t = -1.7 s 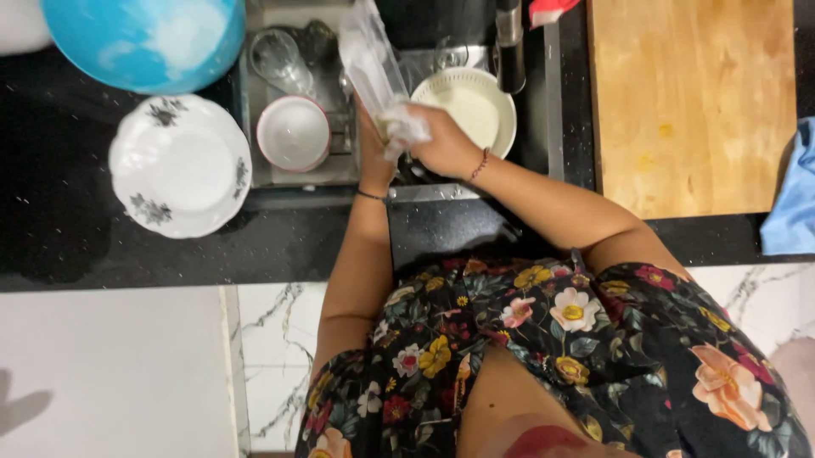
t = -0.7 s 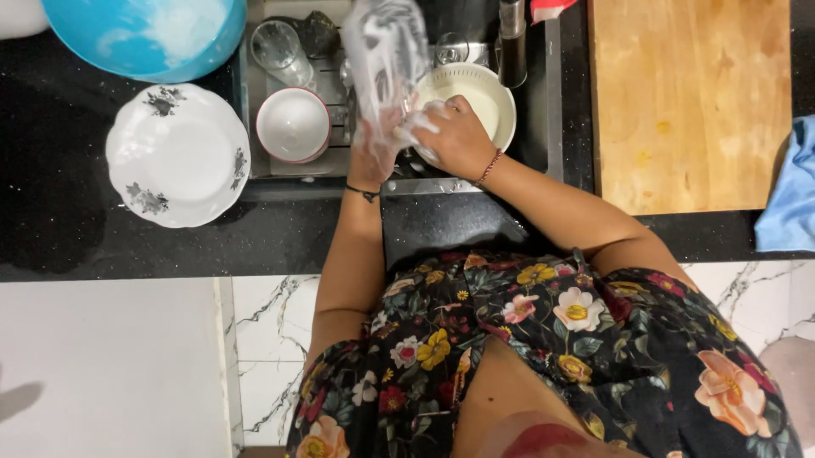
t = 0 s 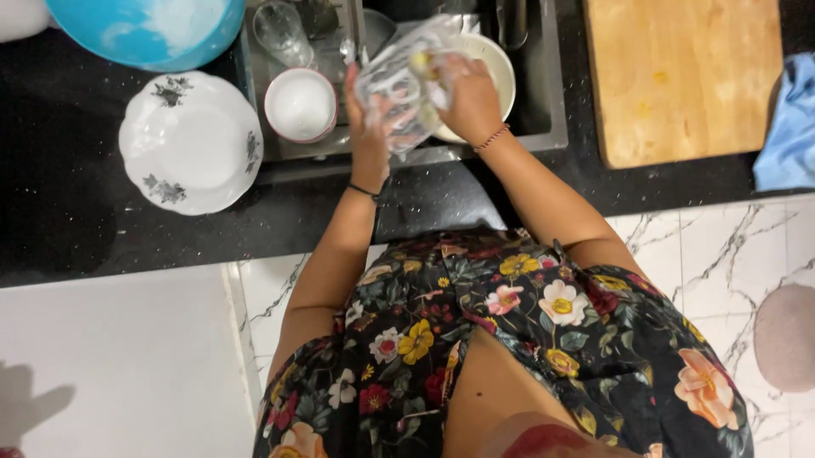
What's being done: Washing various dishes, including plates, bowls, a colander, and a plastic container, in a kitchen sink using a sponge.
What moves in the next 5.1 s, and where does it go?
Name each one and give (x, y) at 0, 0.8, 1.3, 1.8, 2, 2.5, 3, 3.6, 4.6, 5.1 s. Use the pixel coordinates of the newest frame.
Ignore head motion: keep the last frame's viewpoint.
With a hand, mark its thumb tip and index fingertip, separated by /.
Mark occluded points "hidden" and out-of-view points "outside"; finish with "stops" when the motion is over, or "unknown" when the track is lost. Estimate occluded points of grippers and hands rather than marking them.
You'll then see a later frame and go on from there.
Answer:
clear rectangular plastic container: (405, 83) (414, 83) (410, 87) (405, 78) (429, 81) (417, 60) (409, 67) (377, 47) (387, 60) (413, 69)
yellow soapy sponge: (427, 66) (441, 87) (436, 77) (437, 75) (411, 96) (397, 123) (418, 118) (418, 120) (415, 94) (422, 84)
left hand: (373, 91)/(355, 61) (379, 97)/(367, 61) (373, 92)/(363, 58) (378, 86)/(360, 49) (393, 89)/(382, 57) (377, 84)/(359, 44) (368, 72)/(353, 36) (394, 97)/(378, 46) (380, 92)/(404, 81) (398, 98)/(421, 74)
right hand: (433, 96)/(431, 71) (436, 100)/(436, 87) (441, 81)/(439, 68) (426, 88)/(424, 79) (404, 108)/(404, 88) (398, 134)/(389, 110) (414, 128)/(404, 109) (412, 131)/(403, 115) (406, 116)/(409, 85) (419, 106)/(416, 68)

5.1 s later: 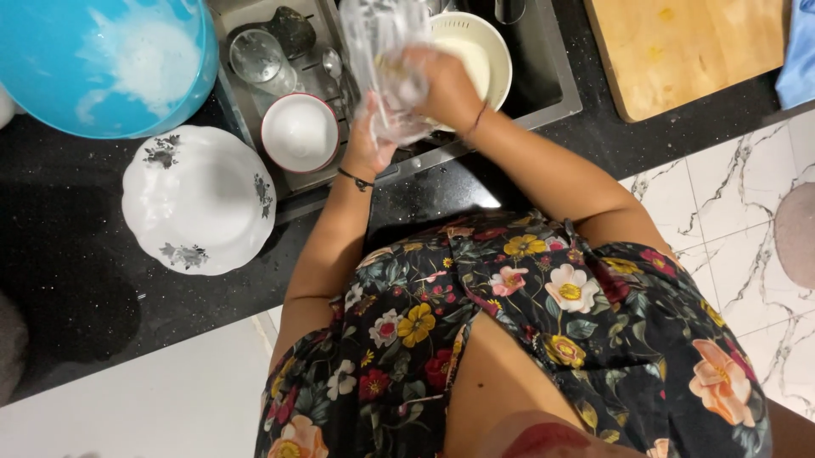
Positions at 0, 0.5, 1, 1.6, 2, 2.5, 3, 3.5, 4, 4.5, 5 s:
clear rectangular plastic container: (387, 66) (379, 60) (387, 71) (377, 60) (410, 60) (410, 64) (409, 68) (410, 67) (410, 69) (390, 69) (399, 70)
yellow soapy sponge: (400, 79) (395, 106) (457, 90) (474, 75) (402, 82) (407, 77) (415, 60) (434, 43) (436, 32) (439, 33) (401, 76)
left hand: (376, 98)/(397, 70) (368, 90)/(391, 92) (311, 73)/(344, 51) (319, 70)/(331, 77) (382, 84)/(391, 87) (376, 89)/(387, 92) (374, 90)/(385, 93) (371, 94)/(383, 99) (365, 97)/(376, 103) (330, 106)/(343, 109) (386, 85)/(385, 71)
right hand: (401, 102)/(390, 65) (387, 121)/(390, 96) (432, 99)/(430, 99) (457, 67)/(467, 62) (393, 99)/(393, 80) (400, 99)/(396, 86) (406, 80)/(408, 58) (416, 63)/(417, 50) (426, 55)/(424, 31) (435, 29)/(433, 10) (402, 90)/(403, 70)

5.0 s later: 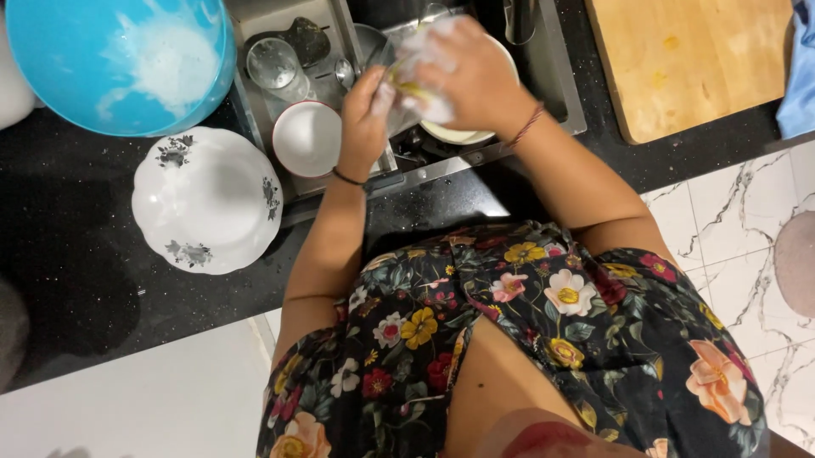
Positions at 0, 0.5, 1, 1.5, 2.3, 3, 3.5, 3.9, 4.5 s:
clear rectangular plastic container: (407, 79) (421, 71) (410, 76) (418, 78) (398, 82) (392, 67) (392, 66) (392, 68) (397, 71)
yellow soapy sponge: (410, 84) (406, 89) (433, 54) (419, 83) (419, 58) (425, 47) (400, 71) (424, 53) (399, 63)
left hand: (394, 93)/(394, 79) (385, 87)/(394, 91) (373, 94)/(385, 94) (395, 104)/(397, 107) (357, 101)/(369, 116) (331, 93)/(358, 75) (335, 92)/(350, 76) (333, 97)/(350, 97) (354, 108)/(365, 124)
right hand: (410, 98)/(412, 78) (403, 104)/(409, 79) (420, 75)/(418, 52) (416, 89)/(416, 72) (407, 94)/(406, 62) (417, 75)/(405, 52) (406, 82)/(399, 72) (420, 67)/(417, 50) (402, 83)/(396, 69)

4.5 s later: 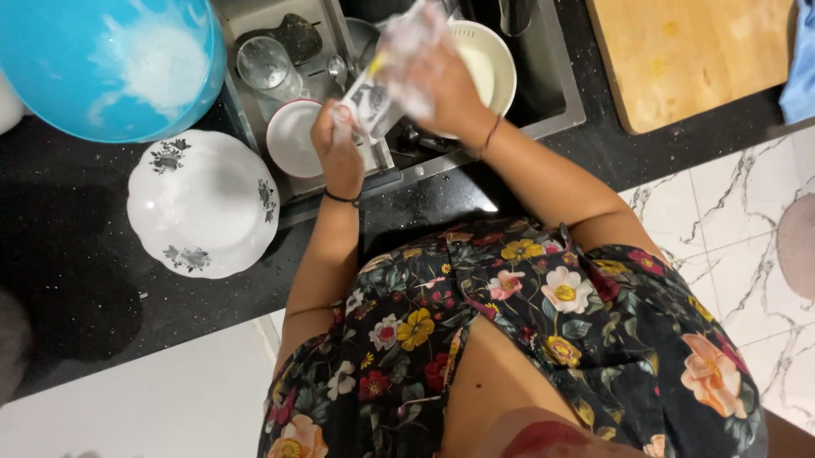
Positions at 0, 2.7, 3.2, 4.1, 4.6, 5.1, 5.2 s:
yellow soapy sponge: (390, 66) hidden hidden (517, 45) (526, 45) stops
cream plastic colander bowl: (460, 79) (460, 79) (460, 79) (444, 89) (446, 95) (441, 82) (441, 81)

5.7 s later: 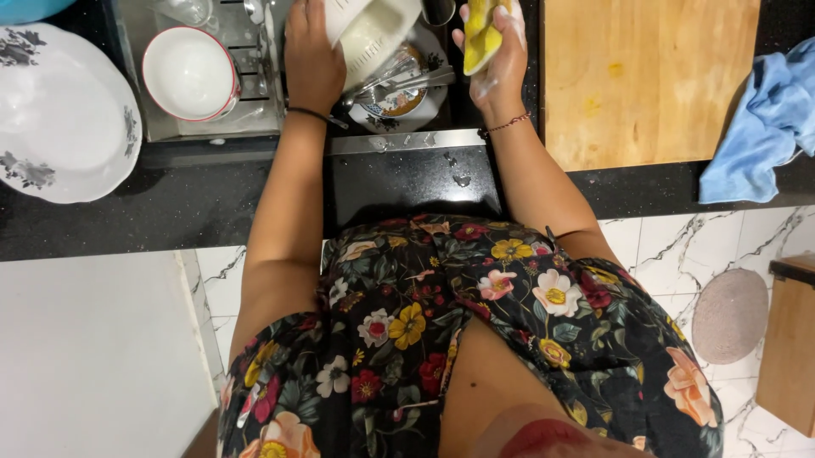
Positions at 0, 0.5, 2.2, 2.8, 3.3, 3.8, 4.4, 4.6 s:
yellow soapy sponge: (483, 36) (488, 30) (313, 0) (358, 3) (353, 6) (348, 31) (326, 87) (365, 58)
cream plastic colander bowl: (369, 25) (347, 3) (379, 41) (332, 12) (324, 1) outside (337, 5) (341, 7)
left hand: (331, 42)/outside (303, 41)/outside (290, 31)/outside (254, 19)/outside (246, 13)/outside (257, 3)/outside outside outside
right hand: (500, 11)/outside (509, 11)/outside (326, 23)/outside (359, 21)/outside (340, 31)/outside (348, 83)/(334, 36) (335, 109)/(306, 66) (369, 66)/(352, 60)

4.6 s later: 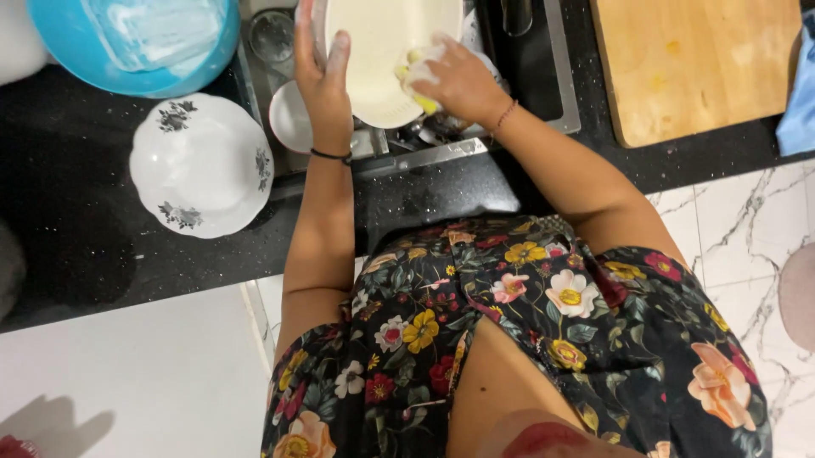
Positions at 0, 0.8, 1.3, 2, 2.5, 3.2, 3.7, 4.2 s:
yellow soapy sponge: (419, 80) (398, 97) (396, 108) (387, 110) (420, 18) (408, 54) (423, 66) hidden
left hand: (340, 39)/(307, 1) (343, 53)/(302, 10) (351, 45)/(314, 5) (340, 55)/(299, 21) (330, 55)/(309, 18) (337, 55)/(316, 20) (353, 65)/(323, 26) (344, 73)/(312, 33)
right hand: (423, 87)/(408, 85) (410, 117)/(382, 80) (407, 127)/(388, 87) (400, 139)/(374, 92) (436, 62)/(420, 43) (412, 58)/(402, 40) (418, 50)/(413, 27) unknown

